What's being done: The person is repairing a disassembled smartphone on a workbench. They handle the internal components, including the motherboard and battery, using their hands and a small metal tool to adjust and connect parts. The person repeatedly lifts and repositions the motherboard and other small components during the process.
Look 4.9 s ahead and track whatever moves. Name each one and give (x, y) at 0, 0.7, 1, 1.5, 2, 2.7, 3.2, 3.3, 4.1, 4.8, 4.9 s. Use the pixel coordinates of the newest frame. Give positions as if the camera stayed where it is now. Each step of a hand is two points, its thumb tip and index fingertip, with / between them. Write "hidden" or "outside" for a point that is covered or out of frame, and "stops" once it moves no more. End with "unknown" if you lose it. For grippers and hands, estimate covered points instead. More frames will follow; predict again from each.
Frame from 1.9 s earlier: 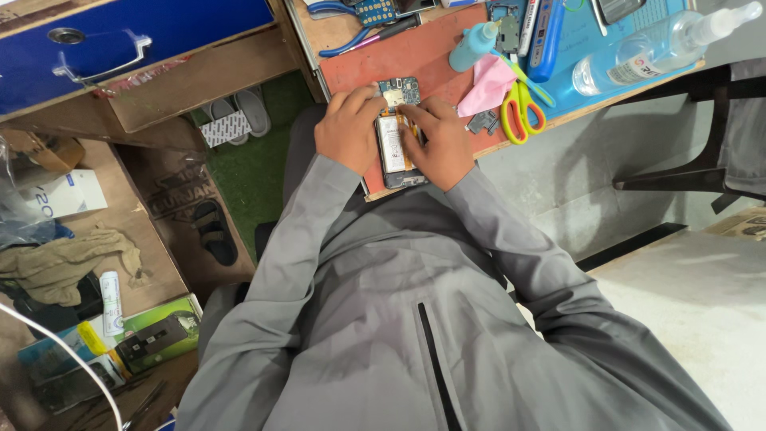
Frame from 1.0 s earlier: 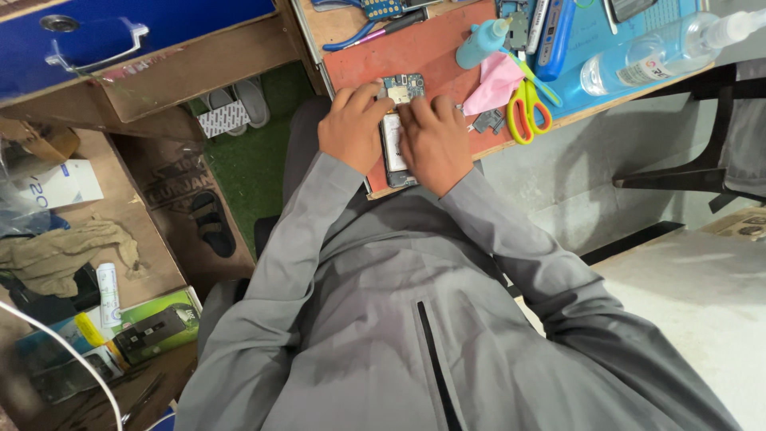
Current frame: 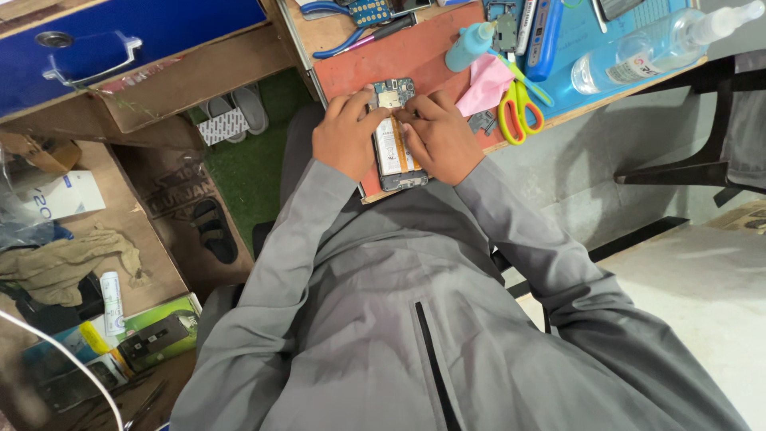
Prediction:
right hand: (406, 130)/(396, 116) (397, 136)/(397, 116) (421, 116)/(411, 102) (417, 131)/(408, 110) (408, 137)/(411, 126) (421, 124)/(411, 96) (435, 103)/(420, 84) (440, 100)/(423, 86) (409, 134)/(420, 129) (418, 125)/(421, 124) (417, 123)/(420, 121)

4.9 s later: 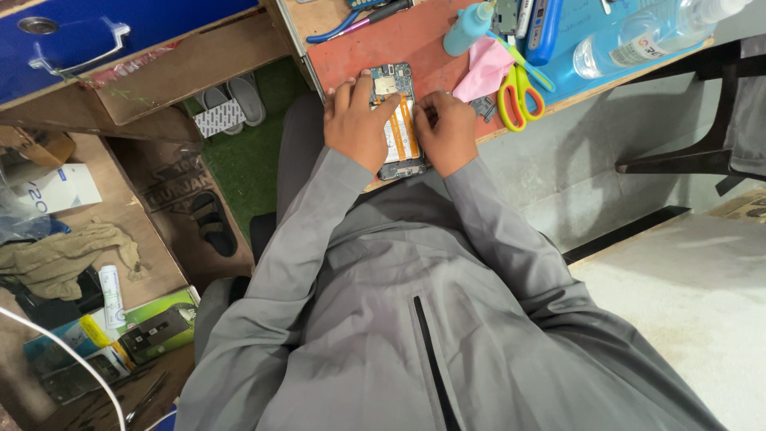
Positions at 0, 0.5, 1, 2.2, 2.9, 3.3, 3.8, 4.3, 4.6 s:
left hand: (380, 116)/(398, 96) (379, 116)/(397, 96) (373, 122)/(399, 95) (366, 125)/(390, 83) (365, 126)/(384, 81) stops
right hand: (418, 110)/(422, 108) (415, 95)/(417, 93) (413, 91)/(422, 91) (431, 98)/(429, 86) (426, 96)/(424, 90) (425, 96)/(422, 90) (425, 101)/(416, 90) stops

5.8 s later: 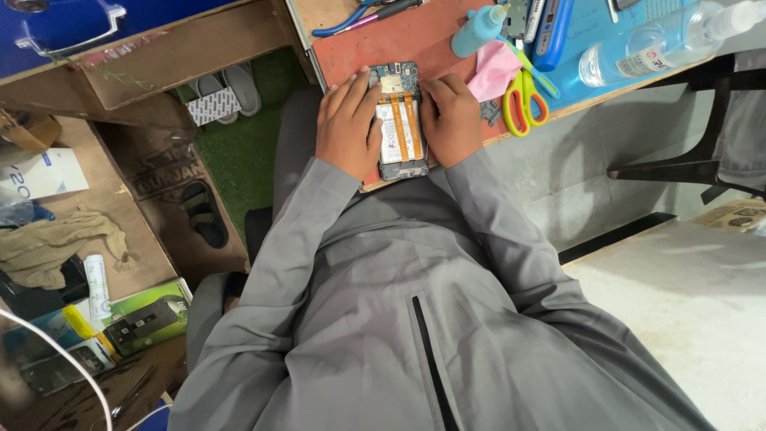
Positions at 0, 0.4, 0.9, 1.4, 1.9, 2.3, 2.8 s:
right hand: (425, 95)/(421, 82) (425, 93)/(420, 80) (424, 91)/(419, 79) (423, 89)/(420, 78) (424, 95)/(417, 76) (423, 93)/(416, 77) (435, 81)/(431, 76)

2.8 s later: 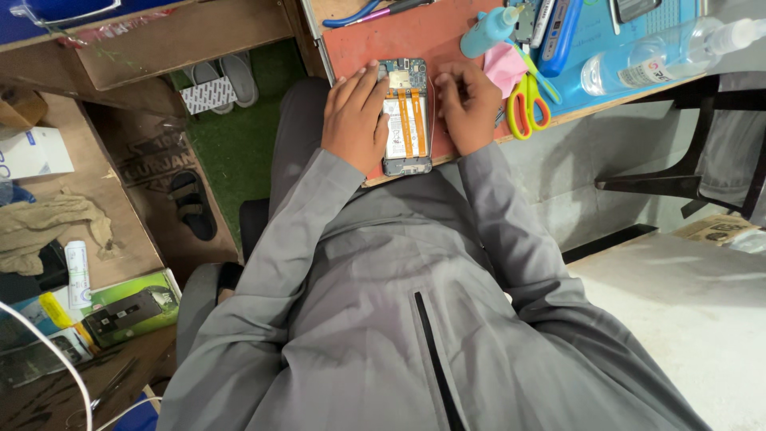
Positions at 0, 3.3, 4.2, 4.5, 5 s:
small camera module: hidden (463, 102) (447, 93) (420, 78) (405, 67)
left hand: (384, 118)/(385, 78) (388, 117)/(383, 63) (347, 92)/(337, 53) (371, 88)/(373, 75) (370, 89)/(377, 72)
right hand: (444, 78)/(441, 73) outside (443, 102)/(453, 88) (419, 88)/(416, 67) (408, 76)/(405, 59)

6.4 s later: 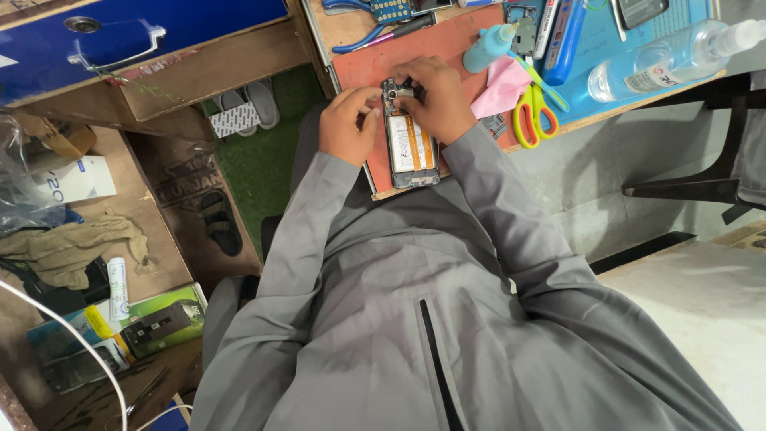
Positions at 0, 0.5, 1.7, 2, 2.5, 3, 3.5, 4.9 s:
small camera module: (391, 92) (390, 93) (389, 81) (386, 84) (386, 84) (388, 86) (390, 88) (375, 73)
left hand: (376, 113)/(379, 92) (376, 114)/(379, 93) (382, 89)/(382, 79) (378, 85)/(380, 80) (381, 81)/(376, 75) (384, 84)/(382, 75) (383, 84)/(383, 76) (370, 74)/(368, 64)
right hand: (400, 104)/(395, 76) (398, 102)/(392, 82) (401, 92)/(400, 78) (394, 102)/(393, 87) (423, 93)/(419, 88) (421, 102)/(418, 94) (418, 104)/(415, 91) (414, 87)/(410, 80)

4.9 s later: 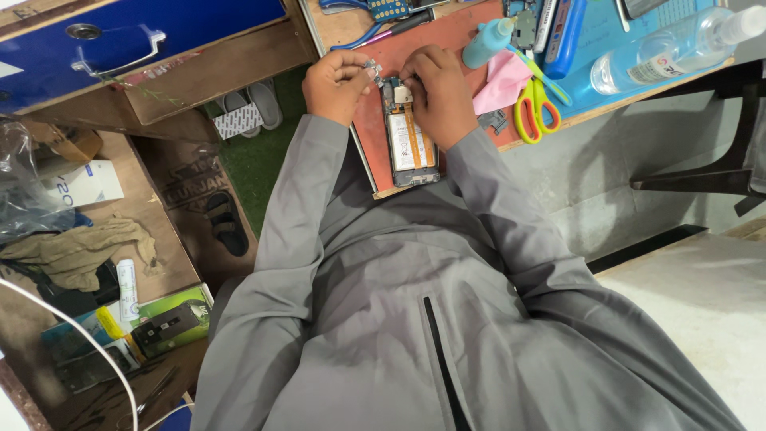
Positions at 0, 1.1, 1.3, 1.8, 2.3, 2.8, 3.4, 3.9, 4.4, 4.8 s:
small camera module: (373, 71) (367, 75) (374, 66) (390, 71) (392, 74) (397, 75) hidden hidden hidden hidden
left hand: (369, 72)/(367, 62) (364, 77)/(362, 57) (370, 71)/(368, 55) (386, 70)/(391, 64) (384, 70)/(387, 66) (384, 85)/(399, 71) (389, 89)/(396, 75) (383, 85)/(396, 76) (386, 85)/(398, 73) (382, 86)/(403, 72)
right hand: (412, 84)/(407, 77) (419, 104)/(416, 82) (417, 106)/(415, 82) (424, 97)/(418, 76) (425, 95)/(424, 78) stops

